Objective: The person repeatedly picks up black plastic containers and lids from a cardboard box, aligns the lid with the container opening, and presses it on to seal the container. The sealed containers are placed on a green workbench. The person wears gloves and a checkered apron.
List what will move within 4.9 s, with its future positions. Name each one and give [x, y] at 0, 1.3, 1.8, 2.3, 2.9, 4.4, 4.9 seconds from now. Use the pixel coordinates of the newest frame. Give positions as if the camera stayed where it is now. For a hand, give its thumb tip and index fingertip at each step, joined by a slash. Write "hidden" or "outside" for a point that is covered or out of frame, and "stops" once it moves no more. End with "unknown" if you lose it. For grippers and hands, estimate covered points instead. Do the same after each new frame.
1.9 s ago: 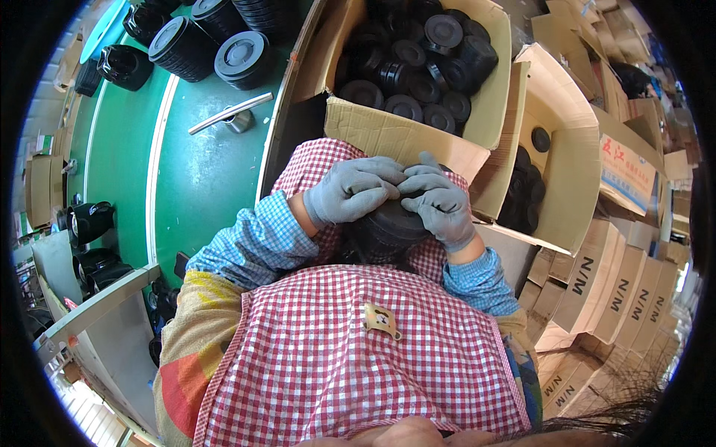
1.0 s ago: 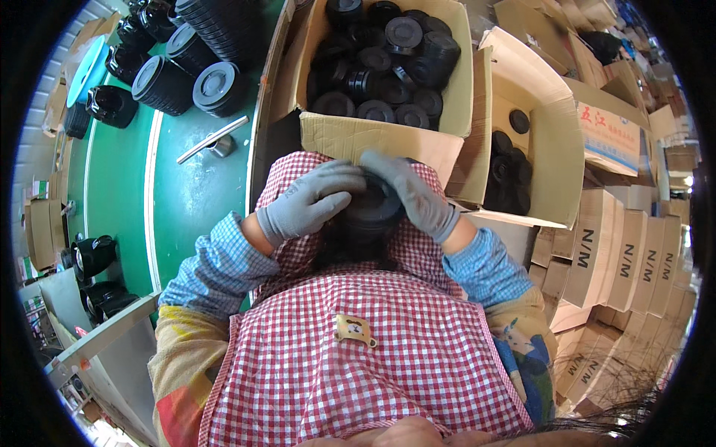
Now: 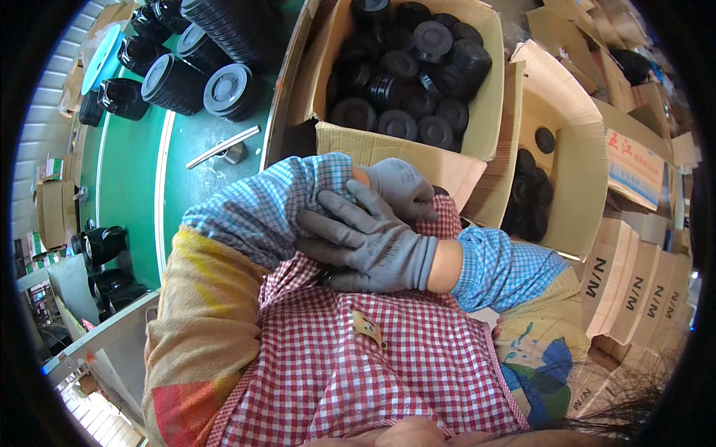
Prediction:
glossy black jug: hidden [365, 264] [366, 261] [371, 264] [276, 264] [117, 124] [117, 124]
round black lid: hidden [372, 239] [378, 236] [383, 232] [364, 278] hidden hidden
glossy black jug: [105, 245] [105, 245] [105, 245] [105, 245] [105, 245] [98, 210] [349, 222]
left hand: [415, 209]/[410, 198] [404, 220]/[423, 209] [408, 213]/[424, 201] [374, 142]/[379, 143] [242, 243]/[273, 254] [106, 226]/[98, 225] [300, 245]/[296, 241]
right hand: [346, 287]/[312, 250] [383, 273]/[350, 233] [392, 276]/[357, 235] [389, 205]/[390, 148] [329, 302]/[295, 249] [429, 193]/[426, 173] [410, 226]/[410, 188]

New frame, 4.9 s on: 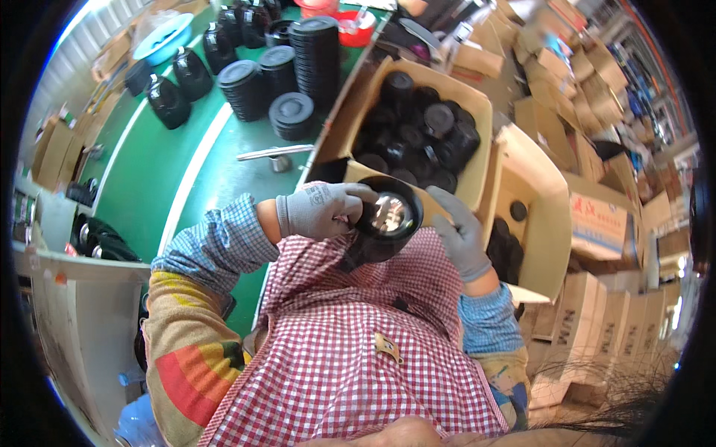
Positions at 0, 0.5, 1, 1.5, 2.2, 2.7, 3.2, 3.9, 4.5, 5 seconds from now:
glossy black jug: [383, 221] [388, 257] [391, 261] [391, 261] [389, 274] [387, 275] [381, 272] [382, 276] [385, 274] [387, 272]
round black lid: [291, 110] [291, 110] [286, 96] [412, 227] [414, 241] [412, 241] [404, 237] [403, 242] stops
left hand: [345, 228]/[347, 221] [350, 198]/[361, 184] [279, 120]/[283, 101] [392, 203]/[410, 206] [399, 221]/[405, 230] [402, 234]/[404, 235] [392, 224]/[405, 212] [416, 218]/[418, 215] [435, 236]/[424, 234] [421, 233]/[431, 230]
right hand: [432, 220]/[434, 195] [399, 260]/[396, 231] [442, 197]/[445, 175] [440, 226]/[418, 223] [427, 238]/[420, 241] [418, 242]/[419, 245] [410, 249]/[416, 206] [402, 268]/[382, 234] [383, 266]/[370, 230] [409, 257]/[394, 231]

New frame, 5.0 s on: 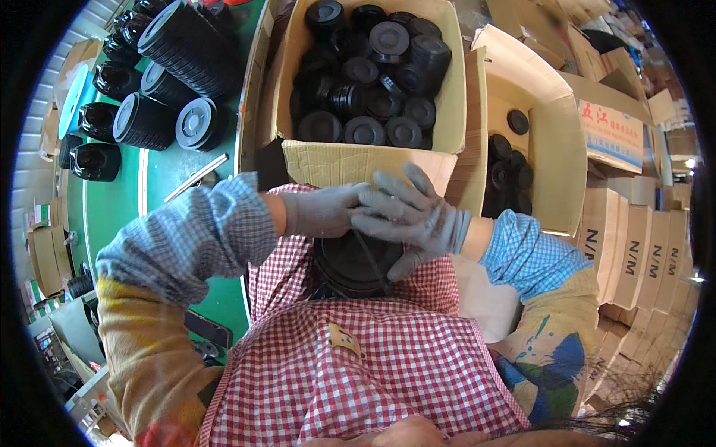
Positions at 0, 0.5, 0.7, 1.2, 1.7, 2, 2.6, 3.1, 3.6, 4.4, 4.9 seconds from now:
glossy black jug: [354, 279] [351, 278] [351, 275] [351, 270] [351, 265] [352, 261] [356, 254] [356, 254] [356, 254] [356, 254] [362, 250]
round black lid: [358, 254] [356, 259] [356, 257] [355, 254] [354, 250] [354, 248] [354, 243] [354, 243] [354, 243] [342, 229] [360, 231]
metal T-handle wrench: [198, 178] [198, 178] [198, 178] [198, 178] [198, 178] [198, 178] [198, 178] [229, 177] [355, 223] [352, 209] [399, 165]
left hand: [381, 223]/[395, 211] [379, 228]/[394, 222] [375, 224]/[386, 210] [386, 218]/[384, 205] [383, 228]/[383, 217] [372, 219]/[383, 212] [307, 159]/[307, 140] [202, 201]/[200, 196] [324, 216]/[331, 194] [375, 190]/[365, 193] [305, 265]/[324, 262]
right hand: [368, 269]/[334, 249] [355, 289]/[320, 269] [345, 293]/[309, 264] [336, 286]/[304, 257] [336, 289]/[303, 266] [381, 276]/[332, 248] [383, 237]/[373, 174] [364, 215]/[350, 160] [388, 238]/[379, 199] [338, 299]/[298, 260] [418, 204]/[420, 159]

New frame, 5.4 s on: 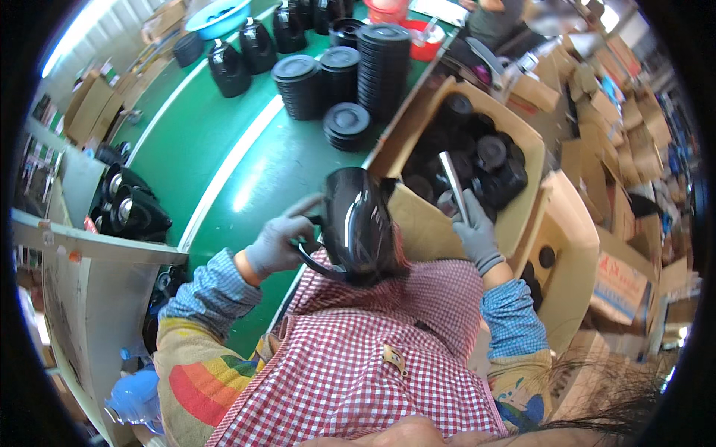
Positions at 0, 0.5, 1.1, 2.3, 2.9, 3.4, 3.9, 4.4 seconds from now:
glossy black jug: [360, 227] [216, 173] [302, 190] [256, 73] [259, 58] stops
round black lid: [351, 179] [250, 187] [337, 214] hidden hidden hidden hidden hidden
metal T-handle wrench: [452, 191] [314, 169] [320, 170] stops
glossy black jug: [141, 215] [141, 215] [141, 215] [141, 215] [141, 215] [144, 198] [424, 246] [423, 298]
left hand: [311, 247]/[303, 240] [210, 192]/[219, 179] [318, 209]/[316, 186] [260, 87]/[254, 90] [188, 158]/[162, 142] [154, 203]/[143, 197] [372, 247]/[383, 248] [398, 268]/[416, 273]
right hand: [452, 220]/[460, 191] [320, 193]/[323, 166] [364, 153]/[342, 157] [444, 235]/[439, 233] [439, 232]/[433, 230] [452, 239]/[445, 233] [497, 270]/[494, 253] [452, 284]/[457, 258]

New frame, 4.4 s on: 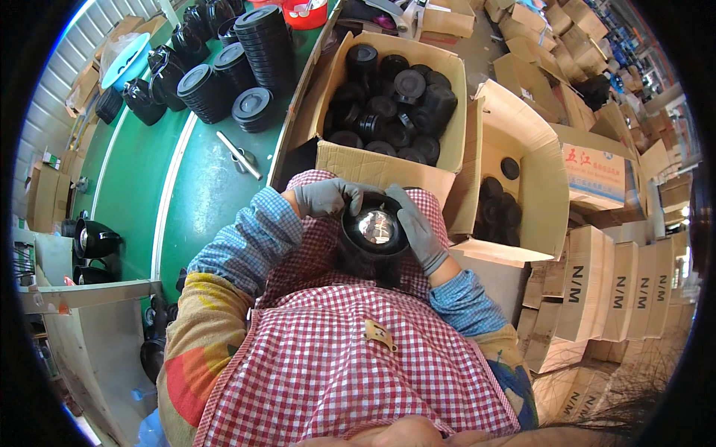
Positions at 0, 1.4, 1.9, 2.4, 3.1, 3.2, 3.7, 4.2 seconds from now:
glossy black jug: [374, 237] [364, 202] [372, 222] [370, 218] [365, 234] stops
round black lid: [252, 104] [363, 156] [410, 161] [401, 169] [376, 208] [375, 209] [377, 212] [368, 209]
left hand: [337, 216]/[355, 214] [315, 141]/[341, 134] [374, 228]/[370, 199] [352, 184]/[359, 177] [355, 183]/[373, 191] [356, 184]/[372, 192] [358, 192]/[371, 197] [354, 184]/[370, 187]
right hand: [396, 213]/[393, 187] [391, 142]/[371, 137] [429, 161]/[433, 149] [433, 168]/[416, 162] [388, 208]/[393, 211] [388, 207]/[391, 211] [395, 196]/[385, 204] [389, 204]/[379, 191]

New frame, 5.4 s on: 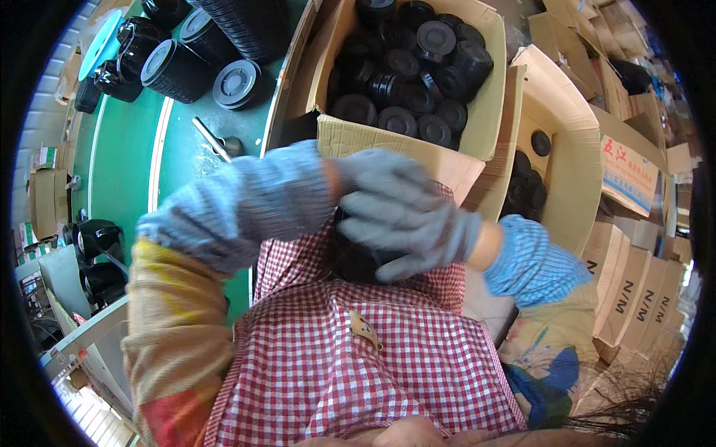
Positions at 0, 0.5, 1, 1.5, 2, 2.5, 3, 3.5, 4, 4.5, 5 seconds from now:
glossy black jug: [364, 259] [360, 268] [354, 261] [348, 254] [369, 252] [369, 252] [372, 255] [372, 240] [372, 240] [361, 224] [355, 212]
round black lid: [375, 229] hidden hidden hidden [375, 216] [375, 216] [379, 221] [381, 208] [211, 79] [223, 79] [223, 79]
left hand: [422, 193]/[423, 182] [423, 187]/[421, 180] [405, 195]/[405, 186] [408, 171]/[403, 157] [308, 216]/[321, 176] [297, 147]/[339, 148] [323, 168]/[365, 172] [352, 227]/[377, 189] [222, 90]/[208, 79] [357, 201]/[371, 175] [359, 173]/[355, 161]
right hand: [379, 271]/[348, 219] [361, 278]/[326, 240] [352, 282]/[316, 250] [361, 271]/[332, 224] [439, 239]/[427, 184] [451, 212]/[429, 192] [427, 207]/[408, 195] [416, 228]/[393, 178] [517, 185]/[509, 174] [508, 200]/[510, 195] [483, 208]/[485, 199]

